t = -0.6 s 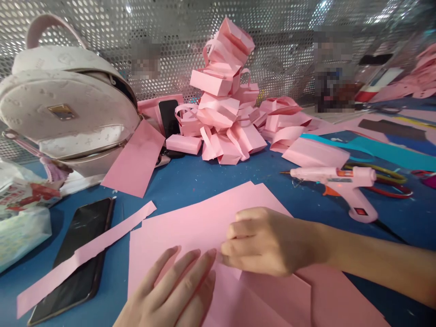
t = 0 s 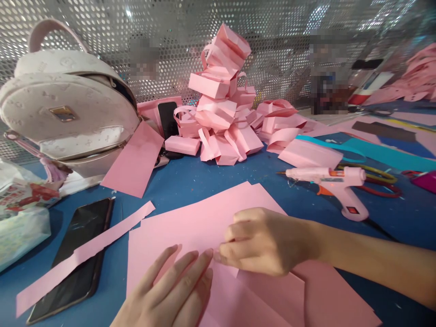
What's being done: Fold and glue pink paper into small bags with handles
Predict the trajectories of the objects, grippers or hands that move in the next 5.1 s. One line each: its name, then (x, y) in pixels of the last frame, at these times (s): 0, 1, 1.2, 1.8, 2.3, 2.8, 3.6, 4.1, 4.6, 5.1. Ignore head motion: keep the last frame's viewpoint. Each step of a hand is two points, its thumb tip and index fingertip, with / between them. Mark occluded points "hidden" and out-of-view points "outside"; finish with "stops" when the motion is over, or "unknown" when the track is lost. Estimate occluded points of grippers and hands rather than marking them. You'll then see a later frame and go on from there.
creased pink paper sheet: (237, 300) (241, 299) (239, 297) (239, 302) (238, 303) (243, 306) (245, 315) (243, 315) (245, 309) outside
left hand: (196, 300)/(211, 274) (198, 310)/(211, 276) (194, 299)/(211, 277) (196, 303)/(212, 277) (195, 304)/(211, 274) (212, 326)/(223, 274) outside/(233, 275) outside/(235, 275) outside/(234, 273) outside/(221, 265)
right hand: (224, 255)/(227, 256) (217, 248)/(213, 253) (217, 251)/(221, 259) (225, 256)/(238, 267) (226, 259)/(238, 270) (232, 265)/(228, 265) (267, 262)/(265, 275) (227, 271)/(219, 269) (259, 256)/(238, 256) (254, 276)/(238, 248)

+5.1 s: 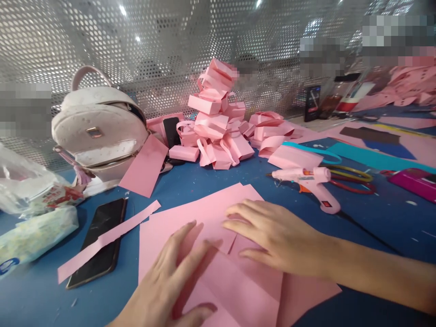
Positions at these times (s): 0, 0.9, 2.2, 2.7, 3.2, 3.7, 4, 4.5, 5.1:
creased pink paper sheet: (228, 289) (203, 295) (207, 277) (230, 278) (224, 279) (218, 276) (220, 289) (222, 299) (212, 293)
left hand: (212, 304)/(209, 239) (176, 240)/(181, 254) (182, 253)/(186, 240) (197, 286)/(211, 251) (201, 298)/(214, 253) (202, 296)/(214, 252) (205, 326)/(218, 254) (169, 296)/(201, 272) (172, 259)/(177, 262)
right hand: (236, 250)/(224, 231) (215, 238)/(214, 233) (216, 224)/(214, 225) (230, 230)/(217, 242) (217, 239)/(218, 246) (229, 255)/(232, 261) (250, 254)/(253, 264) (224, 217)/(223, 227) (227, 233)/(223, 231)

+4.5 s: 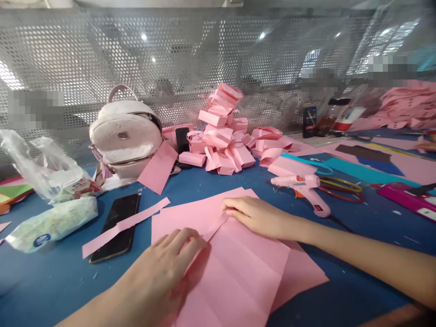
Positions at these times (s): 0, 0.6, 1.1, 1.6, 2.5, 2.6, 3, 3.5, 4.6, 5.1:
creased pink paper sheet: (225, 274) (216, 272) (212, 259) (210, 254) (195, 246) (196, 245) (198, 243) (199, 259) (205, 246) (178, 256)
left hand: (181, 269)/(208, 251) (184, 240)/(187, 246) (184, 214)/(184, 216) (185, 211)/(184, 210) (170, 196)/(164, 208) (169, 196)/(165, 207) (170, 197)/(173, 194) (184, 211)/(185, 216) (181, 219)/(181, 204) (174, 206)/(175, 213)
right hand: (228, 210)/(227, 219) (230, 224)/(227, 223) (224, 208)/(222, 216) (224, 199)/(225, 206) (222, 215)/(228, 216) (224, 216)/(226, 215) (224, 214)/(222, 209) (221, 221)/(223, 228) (209, 195)/(207, 175) (195, 203)/(190, 186)

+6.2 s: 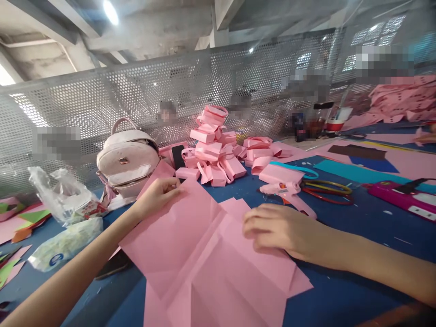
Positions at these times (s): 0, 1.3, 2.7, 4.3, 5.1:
creased pink paper sheet: (208, 250) (209, 251) (207, 256) (207, 225) (211, 239)
left hand: (188, 190)/(172, 197) (181, 241)/(181, 237) (148, 268)/(173, 246) unknown
right hand: (257, 233)/(252, 249) (231, 219)/(229, 221) (264, 227)/(240, 221) (233, 164)/(223, 160) (244, 202)/(242, 203)

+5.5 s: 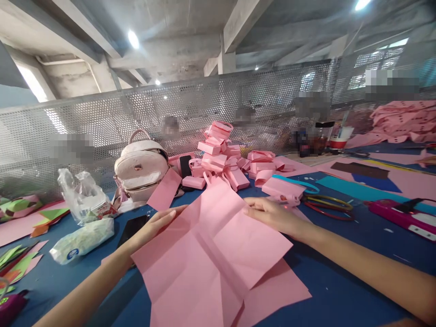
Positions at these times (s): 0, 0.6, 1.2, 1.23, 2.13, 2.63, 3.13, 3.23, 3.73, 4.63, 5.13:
creased pink paper sheet: (213, 250) (208, 251) (206, 255) (206, 255) (201, 257) (202, 257) (209, 267) (209, 267) (207, 269) (203, 266) (210, 266)
left hand: (177, 207)/(190, 207) (183, 214)/(188, 214) (190, 222)/(195, 229) (190, 223)/(194, 231) (190, 218)/(183, 236) (185, 219)/(192, 221) (195, 232)/(204, 222) (197, 234)/(205, 225) (195, 228)/(185, 247) (183, 223)/(183, 236) (187, 230)/(194, 221)
right hand: (239, 209)/(248, 218) (232, 211)/(240, 216) (225, 212)/(224, 216) (225, 212)/(222, 216) (221, 212)/(217, 216) (219, 213)/(215, 215) (211, 209)/(211, 218) (208, 211)/(206, 218) (192, 214)/(195, 213) (191, 225)/(181, 214) (191, 215)/(194, 221)

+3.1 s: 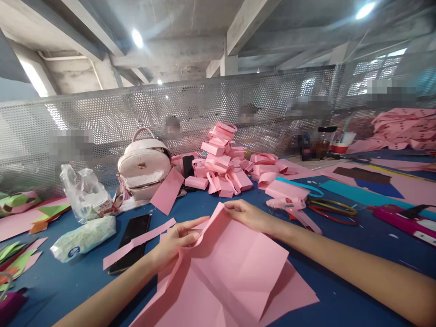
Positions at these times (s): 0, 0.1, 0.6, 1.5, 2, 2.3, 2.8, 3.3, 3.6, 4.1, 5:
creased pink paper sheet: (217, 269) (216, 269) (214, 271) (210, 267) (217, 268) (221, 267) (223, 263) (227, 260) (227, 266) (227, 267) (227, 258)
left hand: (202, 233)/(210, 223) (204, 234)/(211, 225) (202, 229)/(191, 248) (190, 223)/(189, 236) (193, 231)/(200, 222) (196, 238)/(200, 213) (194, 240)/(198, 214) (193, 249)/(197, 214) (190, 249)/(196, 213) (194, 236)/(194, 210) (190, 232)/(194, 216)
right hand: (219, 210)/(217, 219) (216, 212)/(213, 219) (199, 215)/(201, 214) (198, 226)/(187, 214) (197, 216)/(200, 221) (197, 216)/(199, 220) (192, 232)/(192, 236) (194, 234)/(193, 238) (193, 241)/(193, 245) (193, 231)/(192, 234) (189, 222)/(193, 220)

